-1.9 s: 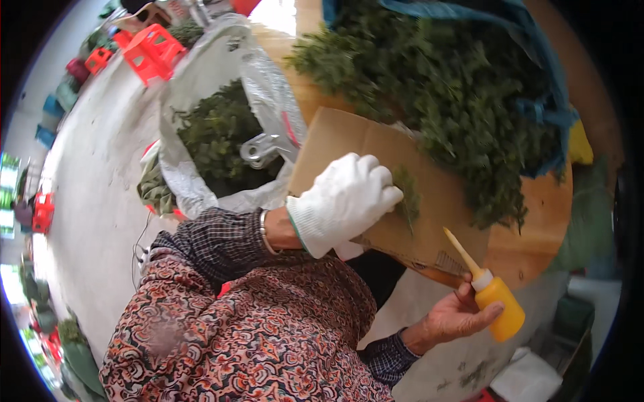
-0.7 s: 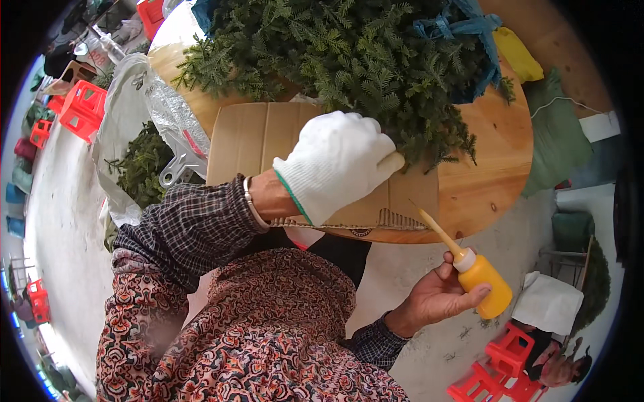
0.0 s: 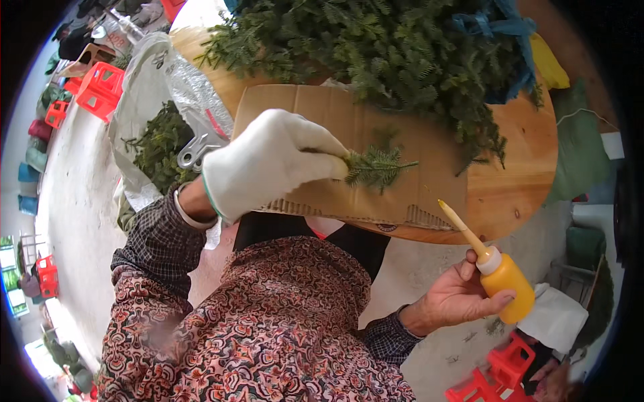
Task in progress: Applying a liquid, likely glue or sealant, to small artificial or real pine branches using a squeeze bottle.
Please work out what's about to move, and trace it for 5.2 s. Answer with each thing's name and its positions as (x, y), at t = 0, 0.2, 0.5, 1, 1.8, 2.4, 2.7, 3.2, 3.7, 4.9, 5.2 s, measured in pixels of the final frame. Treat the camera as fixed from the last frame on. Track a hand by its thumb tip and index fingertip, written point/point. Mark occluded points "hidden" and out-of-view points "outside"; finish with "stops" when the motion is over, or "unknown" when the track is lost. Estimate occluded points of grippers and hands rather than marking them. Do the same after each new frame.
yellow squeeze bottle: (503, 283) (503, 276) (498, 261) (494, 237) (461, 232) (447, 229) (432, 216) (437, 224) (441, 237) (458, 247) (461, 250)
small green pine sprig: (375, 167) (347, 175) (354, 184) (309, 150) (302, 149) (305, 150) (305, 150) (306, 153) (307, 153) (311, 155) (313, 155)
left hand: (334, 173)/(336, 165) (298, 165)/(297, 165) (317, 172)/(317, 163) (272, 152)/(280, 144) (283, 160)/(291, 137) (285, 184)/(294, 154) (285, 186)/(295, 160) (284, 186)/(292, 161) (284, 185)/(291, 162) stops
right hand: (514, 299)/(506, 257) (515, 297)/(510, 249) (509, 270)/(505, 235) (500, 234)/(488, 209) (472, 244)/(480, 197) (452, 241)/(459, 190) (431, 216)/(454, 182) (434, 217)/(457, 192) (441, 235)/(461, 203) (464, 250)/(466, 219) (468, 250)/(468, 221)

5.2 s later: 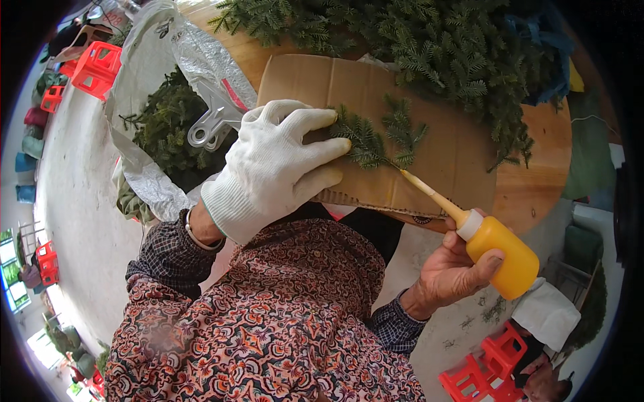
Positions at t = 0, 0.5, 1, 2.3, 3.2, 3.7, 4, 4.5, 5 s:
yellow squeeze bottle: (497, 253) (500, 255) (503, 254) (503, 241) (500, 242) (502, 241) (504, 243) (509, 244) (508, 236)
small green pine sprig: (404, 130) (404, 130) (404, 130) (404, 130) (404, 130) (404, 130) (404, 130) (394, 143) (393, 142)
small green pine sprig: (360, 138) (362, 138) (357, 126) (273, 62) hidden hidden hidden hidden hidden
left hand: (329, 172)/(340, 147) (331, 171)/(340, 147) (312, 151)/(322, 138) (268, 105)/(276, 82) (246, 68)/(250, 57) (217, 75)/(215, 54) (392, 137)/(415, 115) (354, 137)/(368, 125) (352, 144)/(364, 131)
right hand: (506, 255)/(504, 224) (507, 257)/(511, 230) (515, 262)/(501, 226) (512, 245)/(498, 218) (507, 240)/(494, 214) (511, 245)/(495, 215) (517, 253)/(500, 219) (520, 258)/(506, 217) (522, 253)/(506, 205)

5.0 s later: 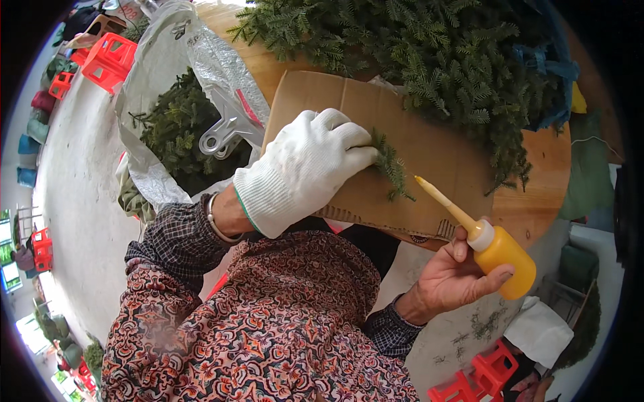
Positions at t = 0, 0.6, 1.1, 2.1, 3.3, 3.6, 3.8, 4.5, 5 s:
yellow squeeze bottle: (500, 258) (501, 263) (484, 273) (492, 273) (505, 267) (508, 267) (507, 267) (517, 266) (520, 270)
small green pine sprig: (390, 166) (393, 168) (390, 164) (390, 166) (396, 173) (396, 172) (395, 171) (395, 141) hidden
left hand: (353, 166)/(364, 154) (353, 195)/(375, 171) (358, 191)/(375, 167) (361, 188)/(374, 168) (356, 189)/(376, 172) (355, 190)/(375, 174) (355, 189)/(374, 173) (358, 166)/(371, 150) (177, 120)/(182, 107)
right hand: (513, 274)/(500, 228) (508, 279)/(506, 230) (475, 285)/(508, 246) (494, 271)/(510, 243) (512, 271)/(504, 243) (514, 268)/(508, 243) (513, 268)/(508, 242) (526, 277)/(518, 245) (532, 285)/(526, 251)

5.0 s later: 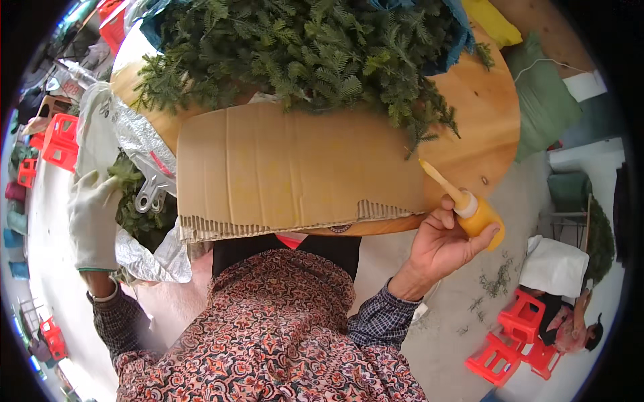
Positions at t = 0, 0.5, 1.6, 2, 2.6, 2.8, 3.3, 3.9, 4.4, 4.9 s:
yellow squeeze bottle: (478, 219) (476, 217) (460, 203) (435, 195) (451, 204) (451, 203) (456, 214) (456, 219) stops
small green pine sprig: hidden hidden (270, 174) (269, 178) (269, 164) (259, 172) (252, 170) (270, 182) (276, 175) (283, 171)
left hand: (110, 190)/(110, 178) (285, 101)/(293, 91) (223, 194)/(234, 186) (230, 194)/(227, 178) (241, 196)/(231, 192) (271, 226)/(258, 219) (250, 212)/(246, 192) (254, 196)/(258, 176) (260, 196)/(264, 172) (262, 201)/(267, 172)
right hand: (499, 229)/(478, 197) (495, 224)/(471, 191) (482, 215)/(456, 170) (454, 206)/(426, 161) (473, 212)/(444, 175) (470, 210)/(443, 173) (479, 221)/(448, 183) (481, 233)/(450, 190) (474, 231)/(453, 184) (463, 224)/(458, 182)

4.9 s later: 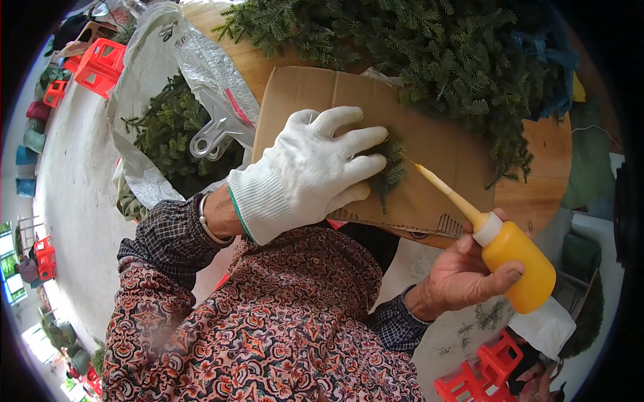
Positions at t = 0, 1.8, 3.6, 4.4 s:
yellow squeeze bottle: (514, 262) (474, 294) (453, 332) (456, 339)
right hand: (526, 270)/(524, 231) (447, 295)/(504, 260) (425, 337)/(494, 304) (425, 345)/(493, 314)

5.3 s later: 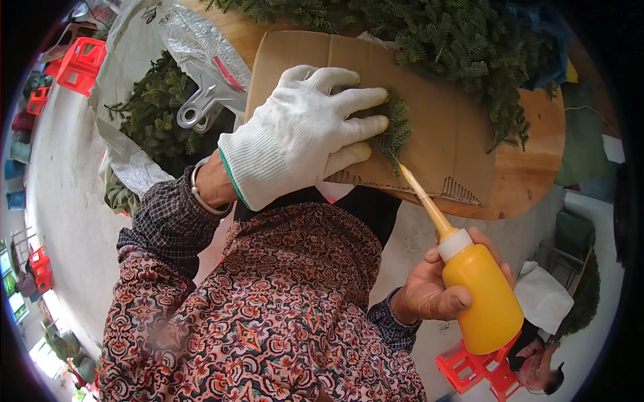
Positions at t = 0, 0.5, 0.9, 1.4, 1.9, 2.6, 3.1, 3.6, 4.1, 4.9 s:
yellow squeeze bottle: (479, 298) (480, 296) (479, 297) (502, 282) (518, 208) (511, 203) (509, 201) (505, 201) (508, 203) (509, 214)
small green pine sprig: hidden hidden (393, 128) (391, 126) (395, 120) (241, 28) hidden hidden hidden hidden
small green pine sprig: hidden hidden hidden hidden hidden hidden hidden hidden (348, 88) (366, 82)

